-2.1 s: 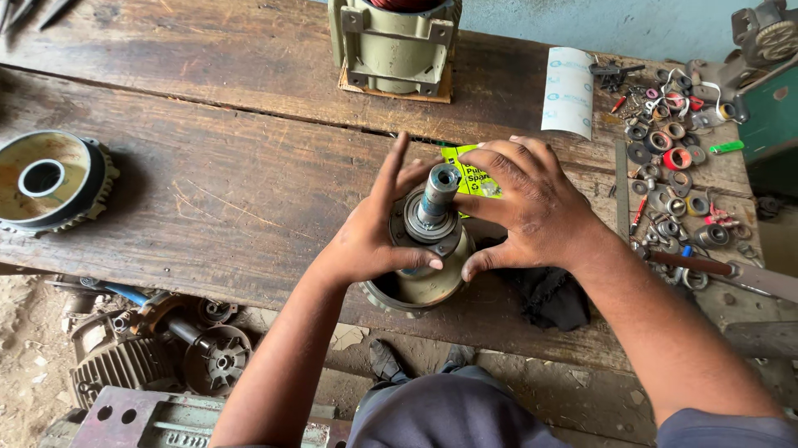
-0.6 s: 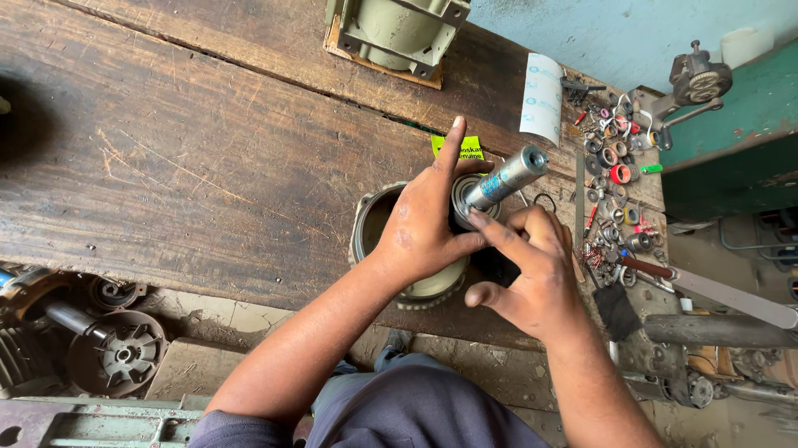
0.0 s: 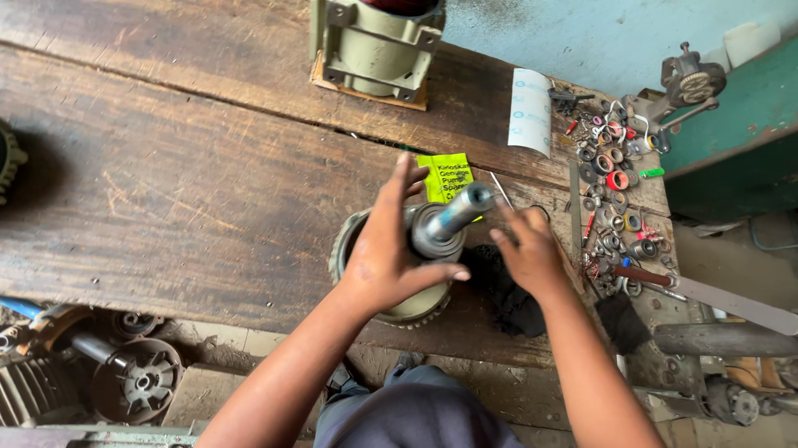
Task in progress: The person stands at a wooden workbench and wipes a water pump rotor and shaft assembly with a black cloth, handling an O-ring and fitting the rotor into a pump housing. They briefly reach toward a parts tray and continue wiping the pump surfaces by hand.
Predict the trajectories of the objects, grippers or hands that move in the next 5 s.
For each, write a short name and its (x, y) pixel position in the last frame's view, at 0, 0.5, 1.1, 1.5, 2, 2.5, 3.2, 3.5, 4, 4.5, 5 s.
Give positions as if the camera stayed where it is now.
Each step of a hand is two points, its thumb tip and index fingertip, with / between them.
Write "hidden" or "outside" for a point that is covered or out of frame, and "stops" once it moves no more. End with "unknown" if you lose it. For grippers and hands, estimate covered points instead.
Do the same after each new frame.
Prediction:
left hand: (464, 279)/(396, 153) (424, 290)/(359, 182) (261, 268)/(229, 239) (265, 263)/(237, 237) (269, 259)/(240, 238) (269, 253)/(244, 235) (274, 255)/(252, 233) (283, 258)/(259, 235) (298, 265)/(272, 239) (297, 265)/(274, 240) (278, 260)/(255, 236)
right hand: (494, 234)/(500, 200) (477, 209)/(467, 182) (486, 207)/(473, 198) (481, 182)/(469, 189) (471, 181)/(457, 186) (480, 200)/(462, 189) (512, 263)/(517, 198) (513, 312)/(526, 225) (431, 349)/(448, 232) (425, 337)/(447, 227) (490, 286)/(491, 221)

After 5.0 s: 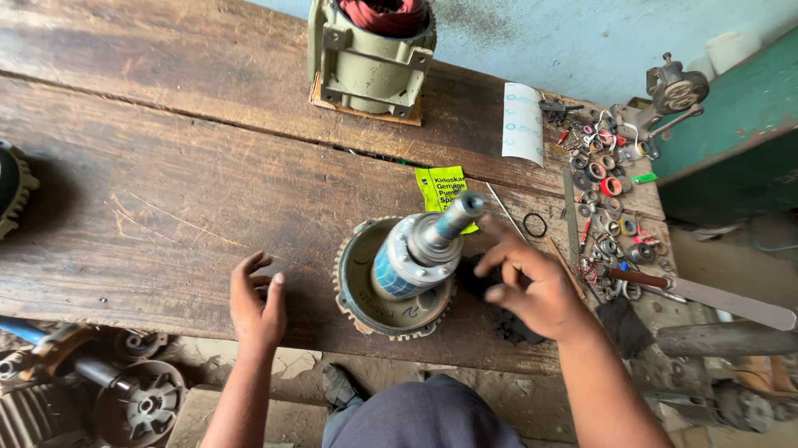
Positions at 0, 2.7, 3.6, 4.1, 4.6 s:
black cloth: hidden outside (25, 154) (164, 189) (234, 249)
left hand: (279, 275)/(256, 252) outside (4, 119)/(11, 116) (152, 171)/(177, 172) (184, 245)/(198, 203)

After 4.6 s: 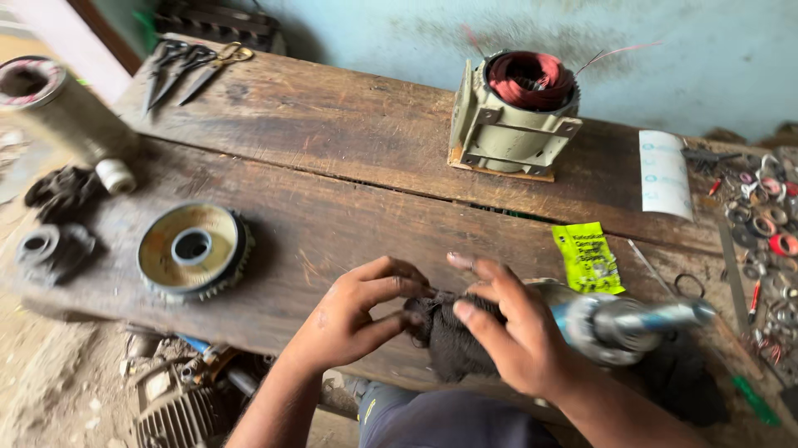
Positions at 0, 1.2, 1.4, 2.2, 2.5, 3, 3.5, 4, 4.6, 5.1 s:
black cloth: (454, 332) (664, 392) (640, 368) (731, 370) (707, 383) (705, 405) (657, 404) (697, 412) (639, 294) (625, 312)
left hand: (415, 327)/(426, 291) (649, 365)/(651, 340) (648, 330)/(645, 328) (716, 372)/(697, 335) (673, 342)/(691, 326) (708, 413)/(708, 393) (694, 446)/(691, 415) (697, 447)/(713, 421) (558, 364)/(535, 336) (559, 336)/(548, 304)
right hand: (467, 312)/(465, 262) (669, 429)/(695, 373) (624, 426)/(627, 367) outside/(734, 365) (740, 431)/(765, 378) (709, 408)/(715, 380) (650, 407)/(648, 362) (691, 430)/(668, 391) (659, 292)/(673, 267) (625, 341)/(620, 281)

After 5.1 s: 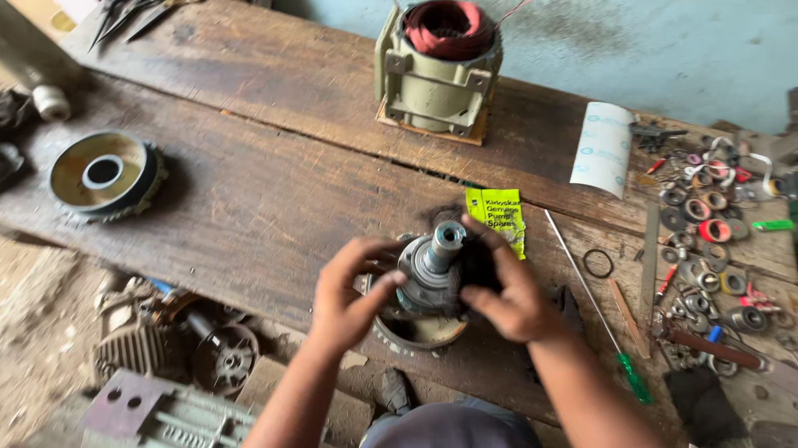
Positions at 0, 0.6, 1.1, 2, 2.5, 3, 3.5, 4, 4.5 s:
black cloth: (475, 264) (476, 290) (475, 260) (472, 264) (466, 267) (484, 291) (465, 289) (458, 260) (511, 304)
pump rotor and shaft assembly: (429, 274) (439, 276) (434, 257) (432, 269) stops
left hand: (401, 279)/(397, 248) (422, 283)/(419, 252) (436, 276)/(411, 240) (430, 288)/(407, 244) (431, 292)/(407, 246) (428, 290)/(407, 247) (428, 289)/(405, 246) (422, 291)/(399, 247) (416, 293)/(404, 245)
right hand: (471, 293)/(474, 233) (477, 306)/(480, 282) (474, 279)/(473, 258) (469, 265)/(463, 235) (458, 272)/(451, 237) (457, 243)/(454, 220) (469, 325)/(465, 288) (459, 267)/(452, 237) (535, 282)/(515, 258)

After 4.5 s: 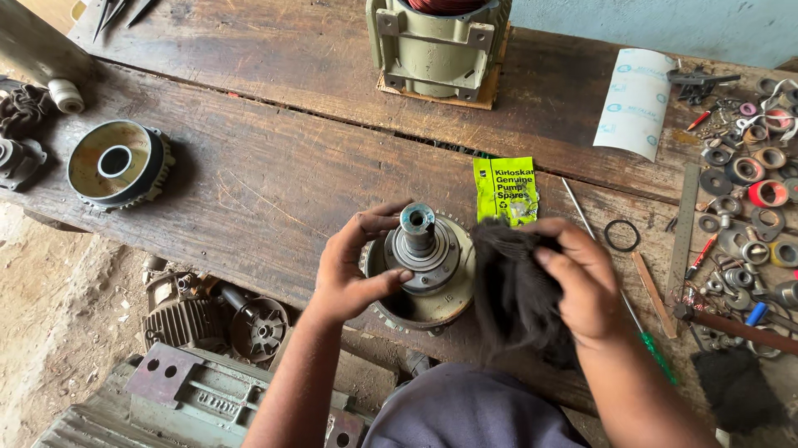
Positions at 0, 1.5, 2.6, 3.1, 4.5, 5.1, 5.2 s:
black cloth: (514, 284) (452, 245) (470, 276) (471, 261) (511, 265) (476, 250) (469, 260)
left hand: (408, 274)/(396, 224) (430, 271)/(398, 215) (432, 273)/(407, 216) (428, 274)/(405, 217) (418, 268)/(410, 207) (439, 273)/(395, 210) (438, 273)/(395, 209)
right hand: (541, 260)/(519, 234) (455, 258)/(449, 230) (478, 270)/(466, 254) (479, 259)/(461, 241) (553, 251)/(553, 217) (464, 254)/(463, 227) (463, 268)/(465, 245)

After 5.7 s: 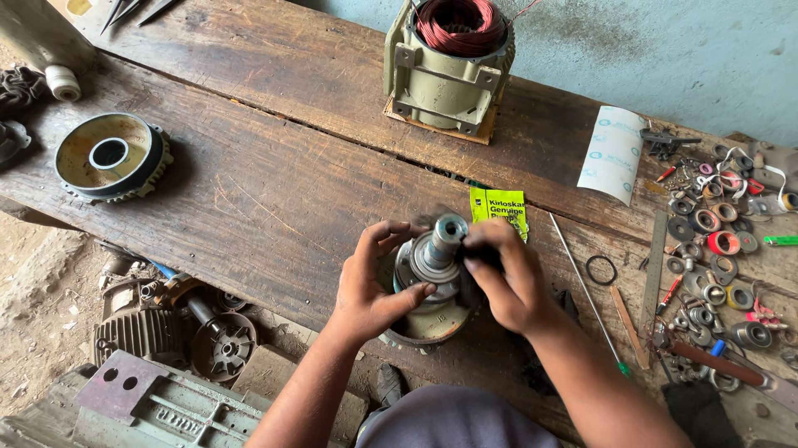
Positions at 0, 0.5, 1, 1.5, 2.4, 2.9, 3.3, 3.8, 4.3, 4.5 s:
black cloth: (476, 264) (466, 250) (464, 253) (472, 257) (479, 269) (458, 258) (459, 251) (454, 250) (450, 263) (459, 260)
pump rotor and shaft assembly: (429, 268) (425, 265) (425, 259) (429, 262) (430, 258) (420, 263) (417, 259) (415, 259) (418, 258) (434, 282)
left hand: (431, 289)/(405, 223) (432, 289)/(397, 231) (427, 284)/(397, 232) (429, 286)/(402, 233) (421, 279)/(401, 224) (434, 276)/(380, 238) (425, 269)/(379, 237) (419, 272)/(377, 239) (423, 275)/(372, 230) (429, 325)/(398, 278)
right hand: (472, 261)/(471, 243) (464, 257)/(459, 235) (453, 263)/(450, 222) (454, 280)/(457, 229) (443, 281)/(471, 251) (458, 278)/(447, 228) (445, 265)/(448, 228) (440, 268)/(432, 216) (445, 280)/(447, 257) (448, 275)/(453, 250)

